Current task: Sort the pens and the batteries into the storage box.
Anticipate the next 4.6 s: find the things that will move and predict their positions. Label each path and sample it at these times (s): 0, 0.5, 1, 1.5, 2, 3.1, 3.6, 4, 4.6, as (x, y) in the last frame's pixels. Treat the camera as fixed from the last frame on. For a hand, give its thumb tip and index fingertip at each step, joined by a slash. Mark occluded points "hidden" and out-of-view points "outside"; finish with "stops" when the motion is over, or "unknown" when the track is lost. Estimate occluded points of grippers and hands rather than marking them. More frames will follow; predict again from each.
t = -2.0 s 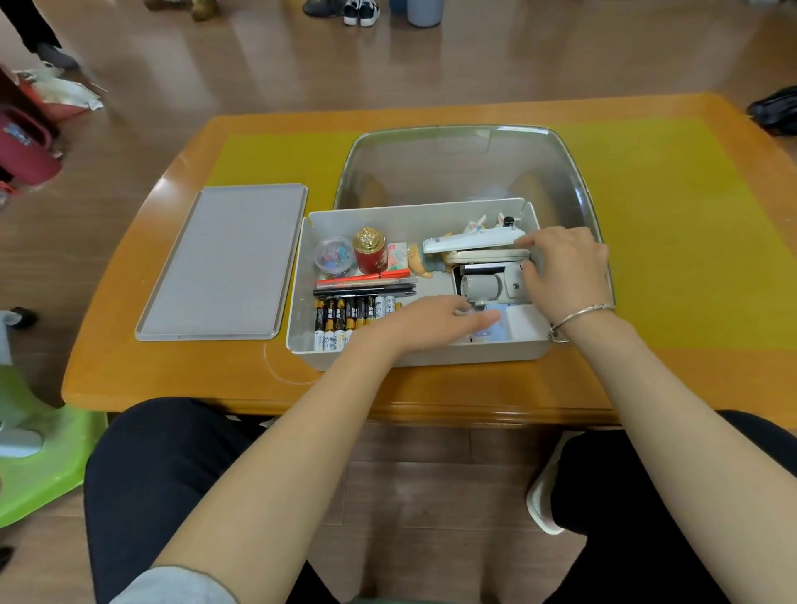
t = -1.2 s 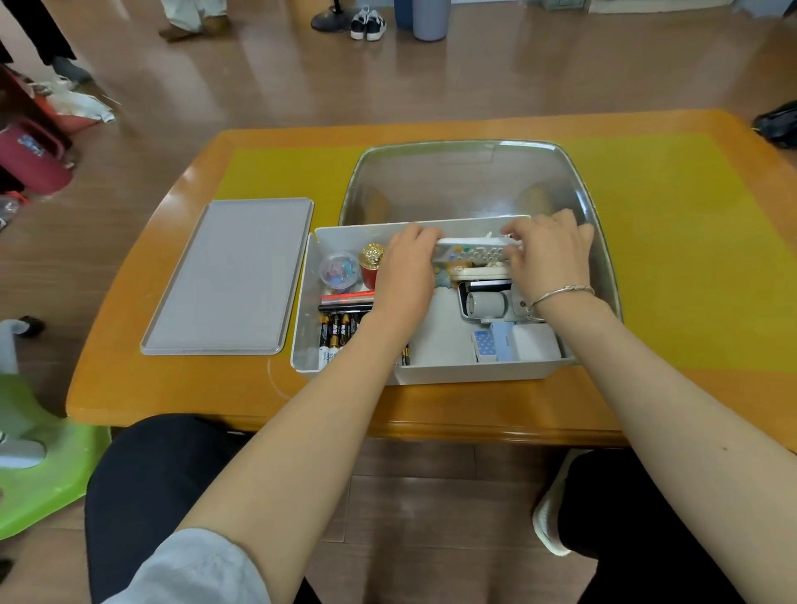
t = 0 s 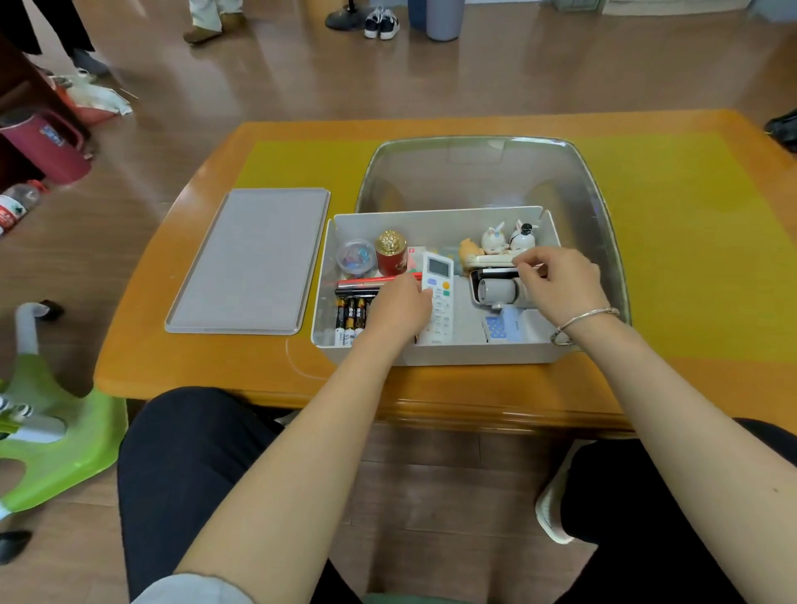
white remote control: (437, 299) (463, 309) (465, 311) (459, 315) stops
cream remote control: (496, 260) (496, 260) (496, 260) (502, 260) (505, 226) (419, 283) (429, 262) (414, 289) (430, 311)
left hand: (427, 286)/(422, 299) (448, 305)/(444, 307) (441, 315)/(463, 302) (467, 274)/(470, 243) (468, 233)/(472, 228) (418, 276)/(423, 261) (398, 263)/(385, 254) (417, 271)/(402, 296) (425, 301)/(410, 310)
right hand: (523, 259)/(512, 264) (536, 270)/(524, 265) (536, 277)/(523, 267) (547, 273)/(523, 254) (539, 259)/(543, 219) (456, 262)/(453, 226) (458, 265)/(461, 260) (454, 288)/(456, 271) (470, 306)/(453, 301)

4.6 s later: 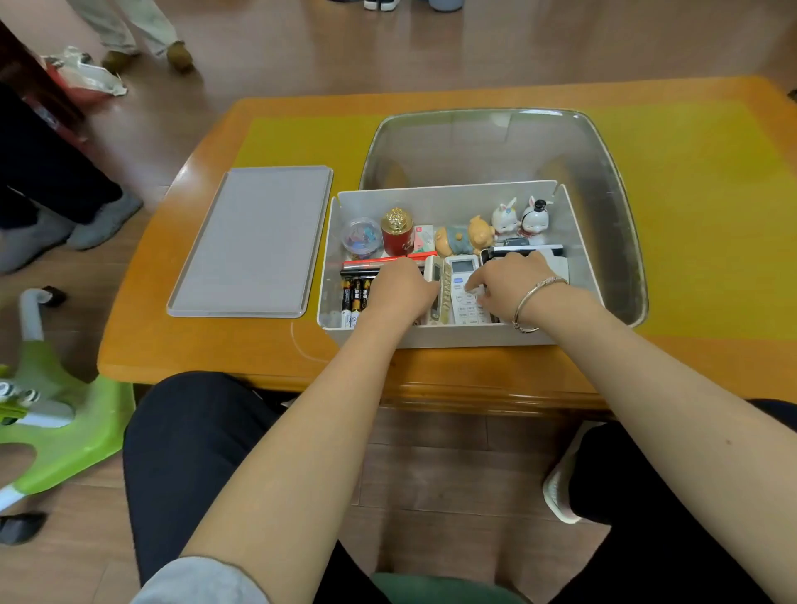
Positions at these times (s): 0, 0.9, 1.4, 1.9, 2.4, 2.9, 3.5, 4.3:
gray mini pocket microscope: (516, 270) (516, 270) (516, 270) (516, 269) (524, 266) (512, 265) (445, 241) (430, 230)
small black and silver device: (523, 250) (523, 250) (523, 250) (523, 250) (527, 237) (519, 241) (516, 253) (518, 275)
left hand: (434, 281)/(418, 291) (435, 287)/(415, 303) (435, 292)/(420, 302) (487, 271)/(481, 252) (504, 274)/(498, 240) (493, 274)/(488, 250) (424, 222)/(424, 222) (403, 218)/(403, 216)
right hand: (480, 285)/(462, 281) (481, 292)/(459, 296) (518, 248)/(507, 247) (524, 280)/(522, 245) (536, 233)/(533, 223) (535, 242)/(528, 237) (516, 271)/(530, 249) (538, 270)/(531, 271)

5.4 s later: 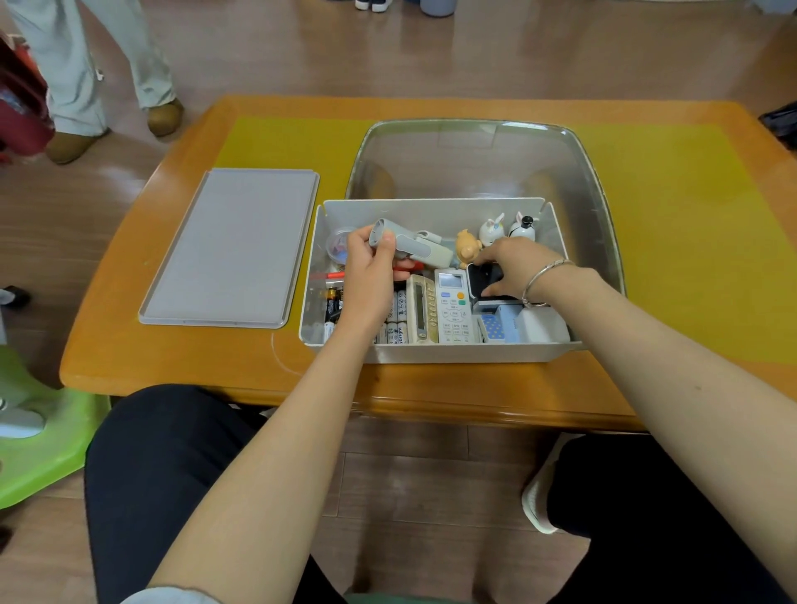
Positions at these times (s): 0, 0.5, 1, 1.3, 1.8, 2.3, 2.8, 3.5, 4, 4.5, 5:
gray mini pocket microscope: (413, 245) (412, 245) (445, 253) (459, 260) (479, 264) (492, 263) (503, 255) (503, 276) stops
left hand: (382, 233)/(386, 231) (379, 233)/(381, 227) (412, 247)/(414, 232) (427, 244)/(433, 244) (453, 247)/(450, 252) (464, 233)/(465, 261) (483, 264)/(484, 232) (488, 279)/(477, 259) (467, 267)/(461, 244) (322, 280)/(306, 248) (284, 282)/(268, 279)
right hand: (481, 291)/(476, 266) (483, 287)/(479, 264) (460, 282)/(459, 239) (478, 263)/(472, 242) (486, 288)/(483, 246) (499, 287)/(490, 246) (517, 272)/(508, 240) (547, 263)/(502, 254) (522, 281)/(512, 248) (493, 291)/(502, 256) (453, 289)/(456, 258)

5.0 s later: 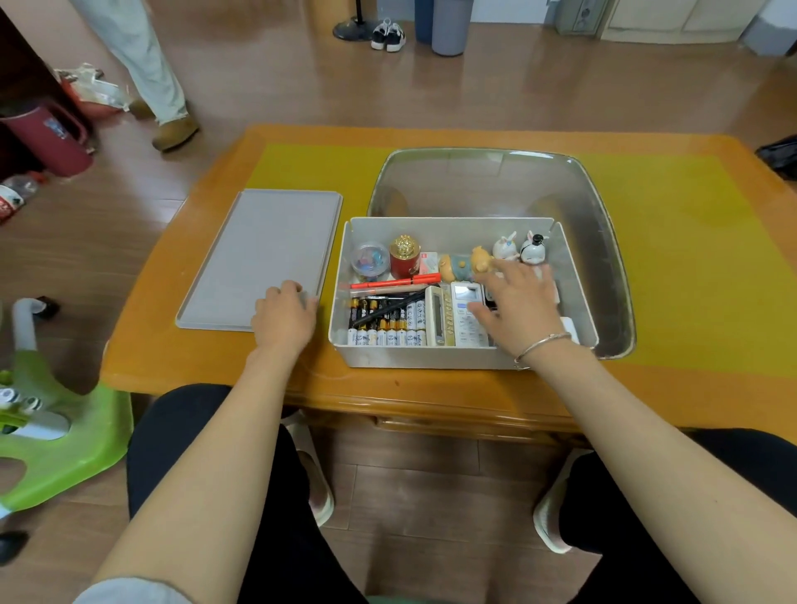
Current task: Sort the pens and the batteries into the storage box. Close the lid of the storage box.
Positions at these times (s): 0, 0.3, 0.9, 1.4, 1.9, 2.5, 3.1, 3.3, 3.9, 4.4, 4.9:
black pen: (386, 309) (381, 311) (373, 291) (389, 292) (389, 292) (389, 292) hidden hidden hidden hidden hidden
gray storage box lid: (265, 257) (266, 257) (261, 259) (280, 214) (471, 85) (555, 145) (501, 204) (471, 245) (457, 282) (455, 281) (481, 237)
gray storage box: (458, 293) (458, 293) (458, 293) (458, 293) (458, 293) (458, 293) (458, 293) (458, 293) (458, 293) (457, 303) (482, 253)
left hand: (312, 291)/(296, 289) (322, 304)/(307, 302) (318, 317)/(308, 294) (270, 273)/(284, 238) (365, 135)/(391, 95) (446, 77)/(466, 58) (378, 186)/(367, 192) (349, 230)/(335, 229) (336, 268)/(329, 269) (361, 269)/(346, 250) (395, 220)/(383, 206)
right hand: (470, 299)/(472, 271) (398, 301)/(395, 289) (395, 285)/(404, 283) (428, 252)/(429, 258) (582, 211)/(575, 205) (687, 167)/(681, 174) (636, 213)/(625, 232) (596, 248)/(599, 257) (572, 281)/(578, 283) (573, 289)/(579, 265) (590, 247)/(593, 230)

